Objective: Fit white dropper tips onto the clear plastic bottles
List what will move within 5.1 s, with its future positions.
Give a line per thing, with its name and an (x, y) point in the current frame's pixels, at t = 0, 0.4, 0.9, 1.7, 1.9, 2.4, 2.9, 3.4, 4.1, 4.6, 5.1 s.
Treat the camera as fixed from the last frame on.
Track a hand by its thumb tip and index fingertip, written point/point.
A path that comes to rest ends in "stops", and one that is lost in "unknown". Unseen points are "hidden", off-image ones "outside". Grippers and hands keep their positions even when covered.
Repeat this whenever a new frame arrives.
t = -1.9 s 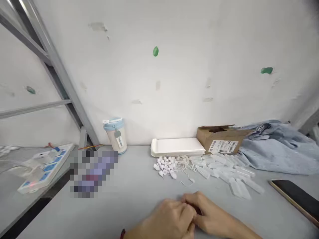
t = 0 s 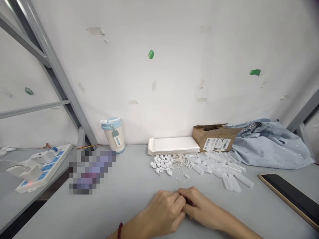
clear plastic bottle: (197, 169) (197, 168) (198, 168) (191, 173) (183, 179) (179, 185) (181, 187) (180, 187) (180, 185) (180, 187) (179, 196)
white dropper tip with thin tube: (186, 176) (186, 176) (178, 177) (163, 178) (158, 176) (162, 179) (168, 180) (170, 180) (178, 174) (178, 175) (178, 184)
left hand: (179, 210)/(180, 211) (177, 188)/(188, 180) (181, 187)/(192, 180) (168, 173)/(169, 179) (167, 173)/(169, 180) (172, 178)/(172, 183) (175, 181)/(174, 181) (175, 182)/(176, 186) (175, 190)/(177, 178) (180, 200)/(182, 179) (180, 204)/(185, 189)
right hand: (182, 206)/(186, 211) (197, 166)/(193, 166) (201, 169)/(198, 168) (193, 174)/(190, 170) (185, 183)/(181, 177) (182, 190)/(178, 183) (182, 193)/(177, 183) (180, 193)/(173, 180) (182, 183)/(173, 176) (183, 186)/(173, 181) (180, 193)/(172, 193)

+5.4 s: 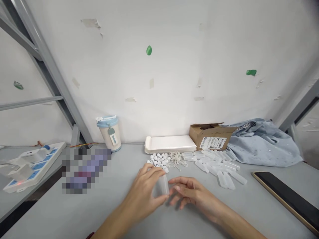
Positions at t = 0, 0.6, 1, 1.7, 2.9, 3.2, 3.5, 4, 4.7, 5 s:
clear plastic bottle: (163, 185) (149, 190) (150, 193) (153, 195) (155, 200) (155, 196) (155, 196) (155, 196) (155, 196) hidden
clear plastic bottle: (202, 167) (202, 167) (202, 167) (202, 167) (201, 164) (199, 166) (197, 163) (185, 174) (175, 187) (177, 191)
white dropper tip with thin tube: (166, 179) (153, 175) (153, 177) (155, 179) (158, 181) (156, 182) hidden hidden hidden hidden
white dropper tip with thin tube: hidden hidden hidden hidden hidden hidden hidden (167, 163) (169, 175) (176, 178)
left hand: (165, 193)/(169, 176) (147, 200)/(155, 185) (148, 202)/(156, 187) (149, 203)/(157, 191) (151, 208)/(160, 194) (153, 174)/(158, 176) (169, 167)/(173, 166) (168, 163)/(170, 166) (167, 186)/(175, 179) (169, 195)/(181, 183)
right hand: (177, 186)/(169, 184) (186, 168)/(184, 173) (187, 167)/(185, 174) (199, 155)/(200, 162) (200, 166)/(195, 158) (200, 169)/(195, 162) (195, 165)/(192, 157) (188, 177)/(191, 174) (176, 191)/(178, 184) (173, 192)/(173, 180)

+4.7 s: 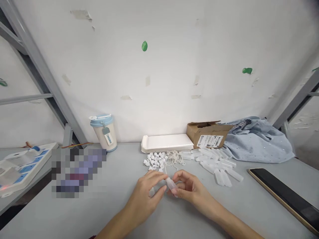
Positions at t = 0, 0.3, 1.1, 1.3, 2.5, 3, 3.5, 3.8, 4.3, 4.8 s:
clear plastic bottle: (153, 192) hidden hidden hidden (152, 199) stops
clear plastic bottle: (172, 187) (174, 190) (174, 190) (173, 192) (159, 197) stops
white dropper tip with thin tube: (166, 174) (173, 178) (171, 177) (171, 179) (158, 183) stops
left hand: (164, 185)/(172, 179) (166, 195)/(178, 182) (173, 202)/(176, 179) (173, 200)/(177, 182) (154, 207)/(164, 188) (152, 211)/(160, 175) (150, 210)/(160, 184) (151, 209)/(160, 184) (153, 210)/(160, 184) (153, 211)/(160, 183)
right hand: (173, 191)/(175, 183) (170, 191)/(170, 179) (175, 184)/(165, 176) (174, 185)/(164, 176) (189, 162)/(188, 168) (182, 172)/(182, 174) (164, 221)/(166, 199) (162, 218)/(165, 202) (163, 210)/(164, 201) (164, 212)/(164, 199)

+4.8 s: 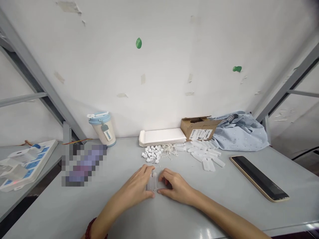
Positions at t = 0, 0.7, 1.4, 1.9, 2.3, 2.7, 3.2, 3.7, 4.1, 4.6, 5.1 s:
clear plastic bottle: hidden hidden hidden hidden (188, 157) (173, 173) (165, 181) (168, 175) (168, 173) (167, 180) (167, 179)
white dropper tip with thin tube: hidden hidden (154, 157) (152, 166) (153, 166) (157, 168) (160, 169) (161, 166) (163, 165) (160, 169) (162, 169)
left hand: (151, 193)/(157, 171) (164, 153)/(167, 153) (153, 158)/(155, 161) (151, 167)/(152, 169) (151, 168)/(153, 171) (155, 172)/(158, 175) (156, 173)/(161, 175) (158, 179)/(165, 169) (161, 180)/(167, 170) (161, 176)/(161, 181) (162, 177)/(169, 177)
right hand: (160, 193)/(160, 184) (196, 151)/(194, 152) (191, 153)/(183, 149) (191, 154)/(182, 151) (187, 157)/(184, 156) (171, 175)/(171, 176) (165, 184)/(164, 182) (168, 178)/(164, 173) (169, 178)/(165, 167) (166, 184)/(162, 174) (166, 183)/(163, 174)

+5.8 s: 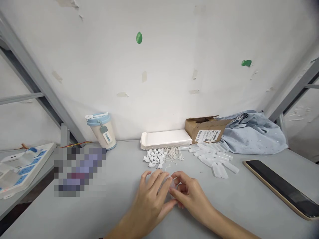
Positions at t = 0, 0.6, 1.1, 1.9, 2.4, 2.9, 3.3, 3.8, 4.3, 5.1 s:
clear plastic bottle: (172, 188) (166, 191) stops
white dropper tip with thin tube: (169, 174) (166, 176) (164, 176) stops
left hand: (176, 195)/(175, 181) (167, 198)/(170, 182) (163, 198)/(169, 182) (155, 207)/(157, 171) (152, 206)/(159, 177) (154, 203)/(160, 178) (156, 201)/(161, 179) (158, 203)/(161, 182) (158, 202)/(162, 182) (154, 203)/(161, 180)
right hand: (169, 187)/(169, 182) (172, 189)/(166, 186) (173, 191)/(166, 185) (171, 200)/(166, 185) (171, 204)/(164, 177) (170, 203)/(163, 179) stops

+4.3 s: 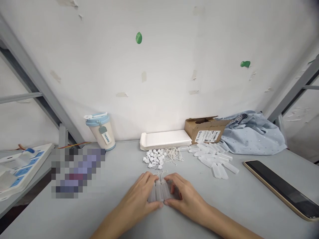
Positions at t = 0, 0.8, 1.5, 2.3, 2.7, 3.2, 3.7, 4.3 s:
clear plastic bottle: hidden hidden hidden hidden (215, 171) (216, 170) (199, 165) (174, 181)
clear plastic bottle: hidden hidden hidden hidden hidden hidden (194, 162) (186, 159)
white dropper tip with thin tube: hidden hidden hidden hidden (159, 153) (148, 157) (158, 166) (167, 176)
left hand: (158, 204)/(161, 183) (154, 204)/(161, 180) (155, 187)/(154, 171) (183, 158)/(182, 157) (160, 155)/(160, 156) (149, 156)/(150, 158) (158, 167)/(160, 170) (166, 179)/(168, 184)
right hand: (168, 203)/(162, 182) (167, 203)/(162, 182) (172, 205)/(167, 181) (211, 156)/(209, 157) (216, 166)/(214, 167) (216, 167)/(216, 167) (198, 166)/(197, 163) (177, 183)/(173, 179)

